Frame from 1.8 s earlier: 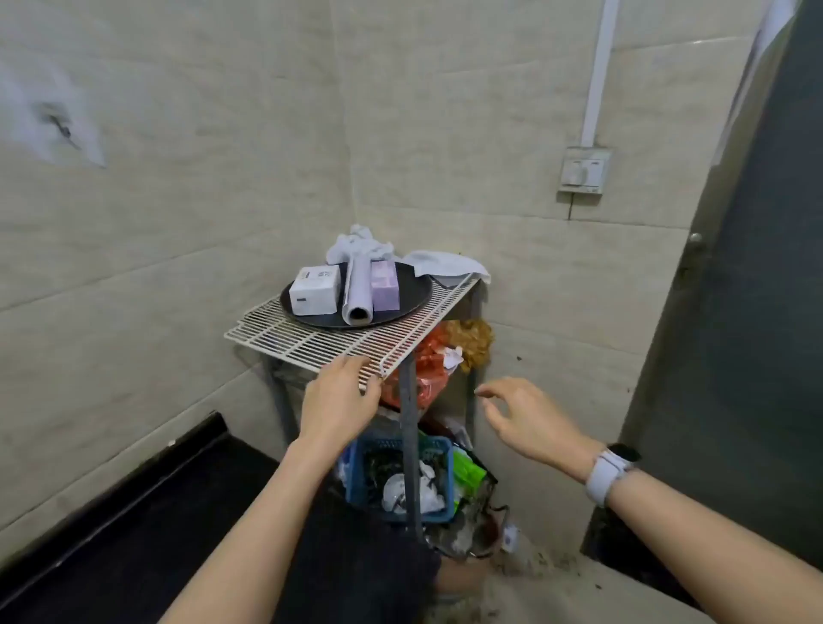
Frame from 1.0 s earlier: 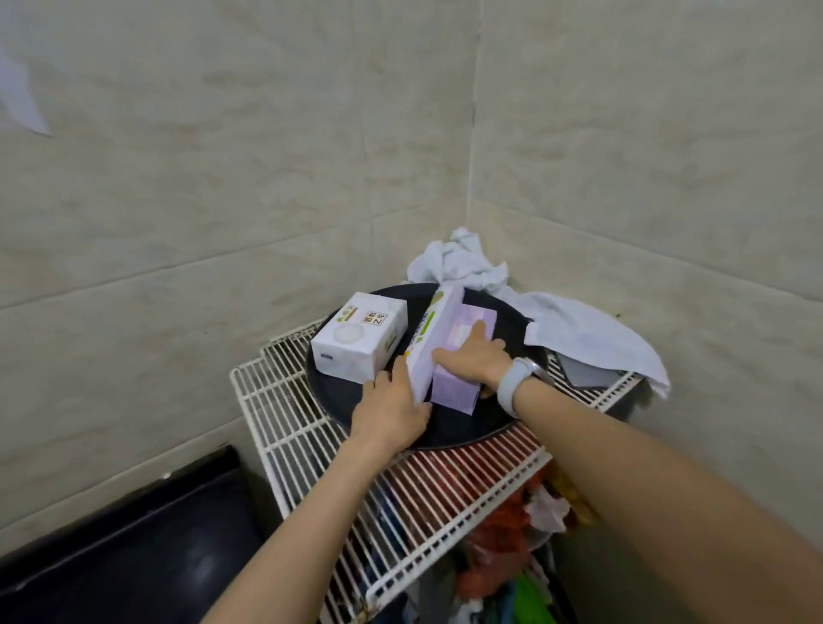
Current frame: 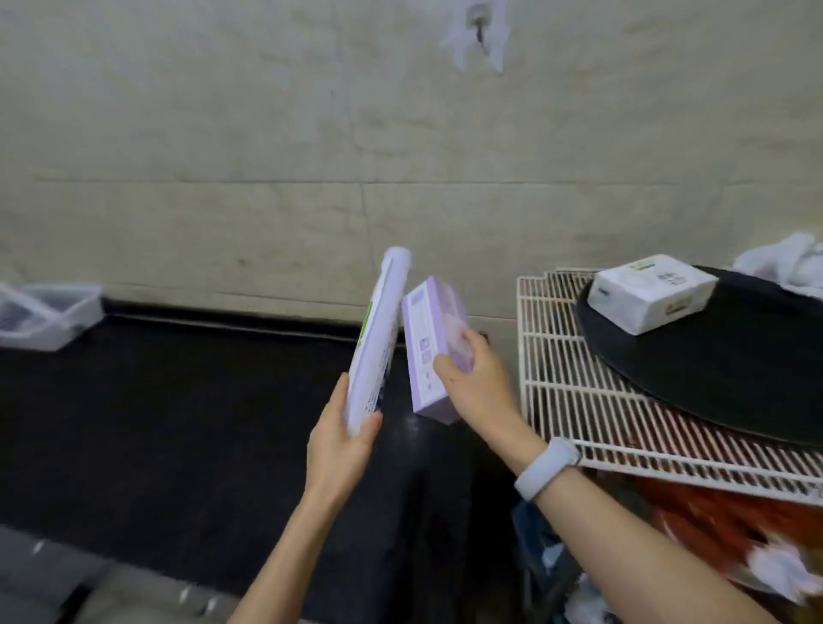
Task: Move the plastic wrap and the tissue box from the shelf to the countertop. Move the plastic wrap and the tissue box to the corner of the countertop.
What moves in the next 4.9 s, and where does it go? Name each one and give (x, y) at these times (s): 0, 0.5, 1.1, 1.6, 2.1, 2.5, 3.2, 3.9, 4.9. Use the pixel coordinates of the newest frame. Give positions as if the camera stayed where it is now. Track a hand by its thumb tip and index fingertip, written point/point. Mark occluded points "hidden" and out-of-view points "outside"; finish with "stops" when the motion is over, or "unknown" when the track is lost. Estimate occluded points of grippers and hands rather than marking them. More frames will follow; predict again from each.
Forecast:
thick plastic wrap roll: (377, 342) (293, 416) (312, 391) (312, 391) (312, 391) (312, 391) (290, 417) (182, 482) outside
printed paper sleeve of the plastic wrap: (377, 342) (292, 415) (309, 391) (309, 391) (309, 391) (309, 391) (284, 417) (180, 481) outside
purple cardboard box: (436, 347) (336, 422) (368, 375) (368, 375) (368, 375) (368, 375) (335, 417) (244, 469) outside
full white tissue pack: (651, 292) (651, 292) (651, 292) (636, 293) (671, 296) (468, 287) (391, 386) (391, 386) hidden
left hand: (377, 413)/(346, 367) (286, 465)/(270, 435) (357, 375)/(352, 355) (583, 326)/(581, 300) (588, 328)/(584, 306) (430, 329)/(433, 321) (304, 438)/(260, 413) (196, 521)/(171, 478) outside
right hand: (435, 355)/(457, 322) (343, 444)/(361, 422) (399, 323)/(401, 318) (590, 280)/(596, 269) (653, 287)/(687, 266) (459, 271)/(468, 266) (347, 414)/(362, 389) (253, 496)/(270, 458) outside

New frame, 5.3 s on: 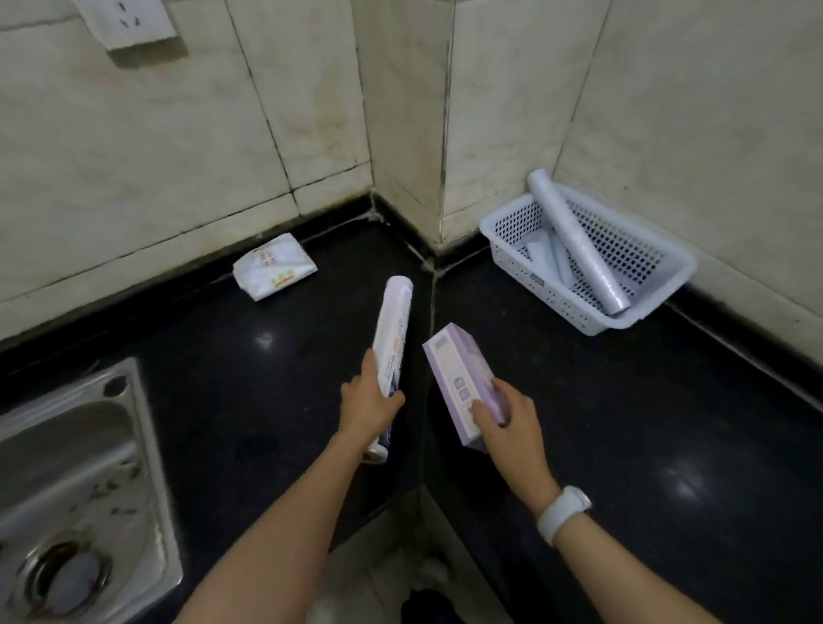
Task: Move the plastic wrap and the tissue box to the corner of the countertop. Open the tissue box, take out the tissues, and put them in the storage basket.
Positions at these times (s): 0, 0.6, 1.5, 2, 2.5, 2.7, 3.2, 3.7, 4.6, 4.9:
thick plastic wrap roll: (390, 360) (304, 319) stops
printed paper sleeve of the plastic wrap: (390, 360) (300, 321) stops
purple cardboard box: (464, 383) (494, 306) (483, 314) (463, 286) (479, 296) (480, 311) (464, 317) (470, 312) (468, 291) (482, 279)
folded white stack of sheets: hidden hidden hidden hidden hidden hidden hidden (514, 339) (521, 356) (523, 362)
left hand: (398, 391)/(371, 348) (455, 287)/(439, 278) (476, 364)/(480, 317) (463, 332)/(446, 288) (476, 340)/(464, 293) (483, 361)/(475, 314) (469, 367)/(491, 324) (467, 377)/(488, 322) (487, 337)/(521, 312) (489, 331)/(544, 303)
right hand: (476, 400)/(491, 374) (509, 328)/(551, 276) (491, 357)/(521, 300) (505, 348)/(500, 332) (511, 321)/(521, 319) (510, 340)/(509, 330) (527, 348)/(511, 334) (486, 354)/(504, 311) (539, 344)/(511, 332) (537, 341)/(515, 323)

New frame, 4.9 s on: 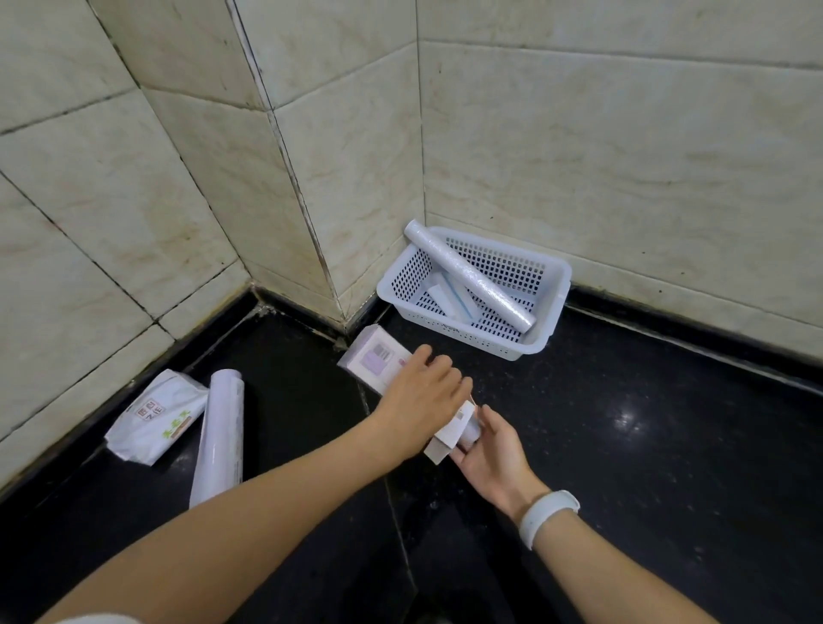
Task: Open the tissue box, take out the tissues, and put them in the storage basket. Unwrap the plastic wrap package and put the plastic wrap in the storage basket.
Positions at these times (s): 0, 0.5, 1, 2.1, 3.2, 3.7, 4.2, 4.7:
thick plastic wrap roll: (219, 457) (219, 457) (219, 457) (219, 457) (392, 414) (488, 419) (489, 367) (465, 199)
printed paper sleeve of the plastic wrap: (215, 461) (215, 461) (215, 461) (215, 461) (369, 421) (361, 370) (333, 374) (295, 381)
purple cardboard box: (404, 386) (388, 426) (399, 386) stops
folded white stack of sheets: (471, 431) (460, 414) (500, 293) (441, 309) stops
left hand: (428, 415)/(469, 368) (432, 448)/(419, 385) (410, 348)/(401, 317) (327, 361)/(314, 347) (357, 407)/(365, 404) (304, 348)/(316, 347) (310, 362)/(299, 353) (404, 302)/(393, 280)
right hand: (475, 404)/(448, 395) (470, 406)/(466, 409) (511, 313)/(508, 309) (405, 334)/(397, 328) (376, 371)/(373, 375) (473, 359)/(470, 369) (458, 324)/(470, 317) (441, 194)/(457, 170)

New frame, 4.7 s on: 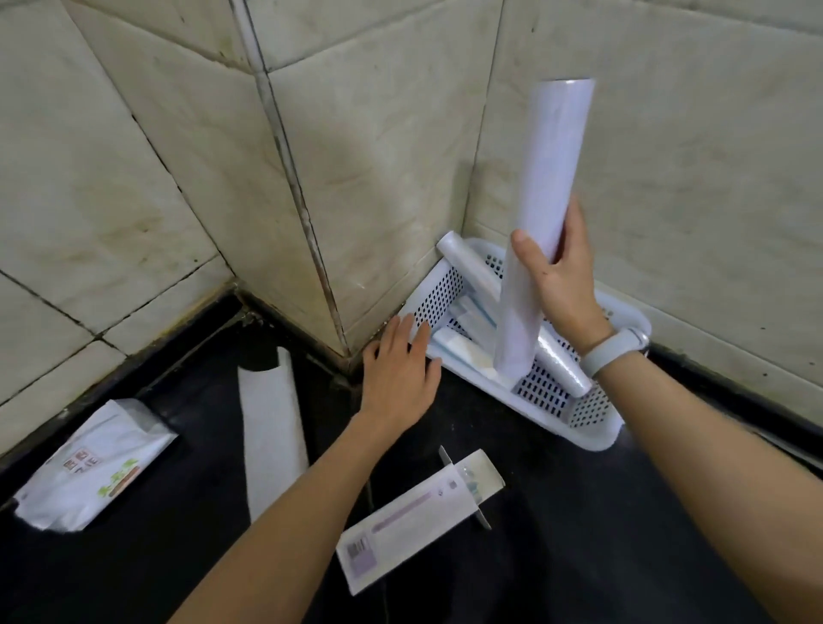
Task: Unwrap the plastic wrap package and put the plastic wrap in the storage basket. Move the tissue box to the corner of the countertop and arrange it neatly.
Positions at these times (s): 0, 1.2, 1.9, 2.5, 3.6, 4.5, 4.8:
thick plastic wrap roll: (543, 232) (499, 289) stops
left hand: (433, 355)/(420, 319) (459, 393)/(447, 357) outside unknown
right hand: (516, 228)/(542, 190) (543, 407)/(533, 379) outside unknown

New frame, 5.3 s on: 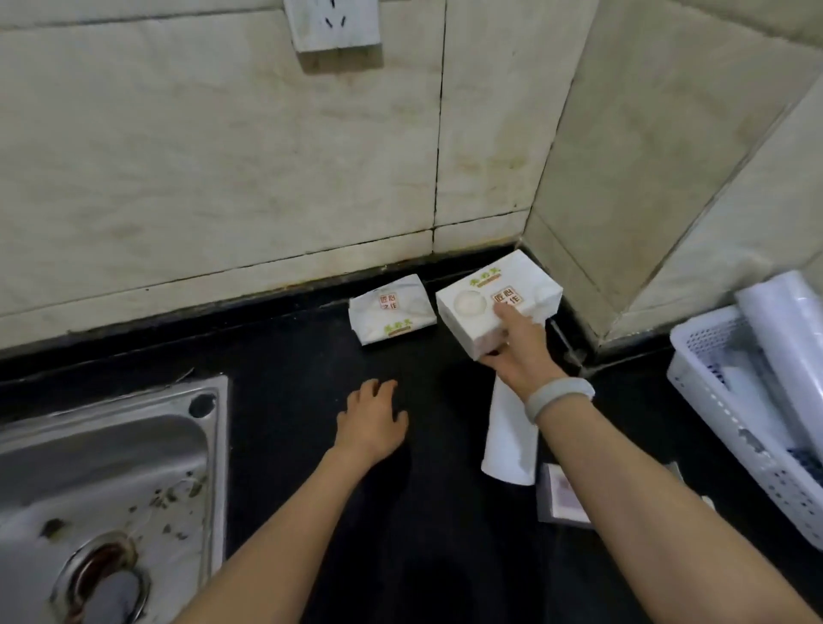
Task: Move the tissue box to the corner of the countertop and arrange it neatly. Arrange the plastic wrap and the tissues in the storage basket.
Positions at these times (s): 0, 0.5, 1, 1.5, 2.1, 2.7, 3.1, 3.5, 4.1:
thick plastic wrap roll: (791, 354) (791, 354) (791, 354) (791, 354) (791, 354) (791, 354) (791, 354) (791, 354) (748, 364)
full white tissue pack: (499, 302) (474, 275) (472, 290) stops
flattened white tissue pack: (392, 310) (392, 310) (392, 310) (394, 308) (468, 262) (461, 258) stops
thin shiny plastic wrap roll: (810, 322) (810, 322) (810, 322) (810, 322) (810, 322) (810, 322) (810, 322) (810, 322) (811, 360)
left hand: (405, 410)/(392, 375) (423, 404)/(396, 359) (376, 349)/(350, 333) (360, 318)/(363, 319) (462, 285)/(451, 259) (462, 329)/(454, 315) (567, 390)/(576, 377) (791, 481)/(797, 464) (765, 439)/(753, 412)
right hand: (488, 309)/(507, 306) (469, 281)/(490, 285) (441, 313)/(440, 303) (436, 305)/(437, 309) (509, 272)/(498, 265) (545, 314)/(528, 305) (682, 477)/(659, 457) outside outside

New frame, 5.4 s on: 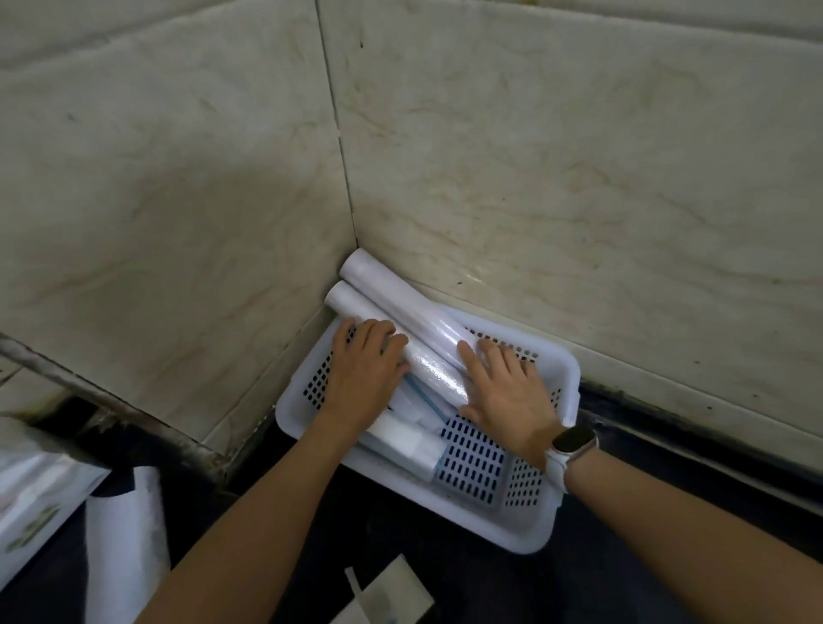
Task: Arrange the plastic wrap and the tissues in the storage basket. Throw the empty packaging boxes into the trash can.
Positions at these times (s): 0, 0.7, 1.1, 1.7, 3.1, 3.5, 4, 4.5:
thick plastic wrap roll: (414, 313) (413, 313) (412, 311) (413, 316) (441, 336) stops
printed paper sleeve of the plastic wrap: (126, 553) (126, 553) (126, 553) (126, 553) (126, 553) (126, 553) (126, 553) outside
purple cardboard box: (375, 605) (375, 605) (375, 605) (375, 605) (375, 605) (375, 605) (375, 605) outside
folded white stack of sheets: (401, 441) (401, 441) (401, 441) (401, 441) (376, 445) (376, 436) stops
thin shiny plastic wrap roll: (399, 345) (398, 344) (398, 343) (399, 343) (426, 362) stops
folded clear bags with blue stripe: (419, 401) (411, 396) (418, 403) (406, 393) (378, 419) (375, 414) (382, 421) (382, 421)
left hand: (396, 371)/(395, 355) (383, 408)/(403, 365) (389, 399)/(397, 373) (371, 378)/(377, 375) (335, 430)/(321, 388) (335, 431)/(323, 388) (220, 557)/(172, 512) outside
right hand: (455, 403)/(462, 340) (461, 405)/(461, 338) (458, 403)/(462, 335) (459, 401)/(465, 334) (409, 449)/(384, 405) (402, 452)/(375, 423) (350, 616)/(303, 556) outside

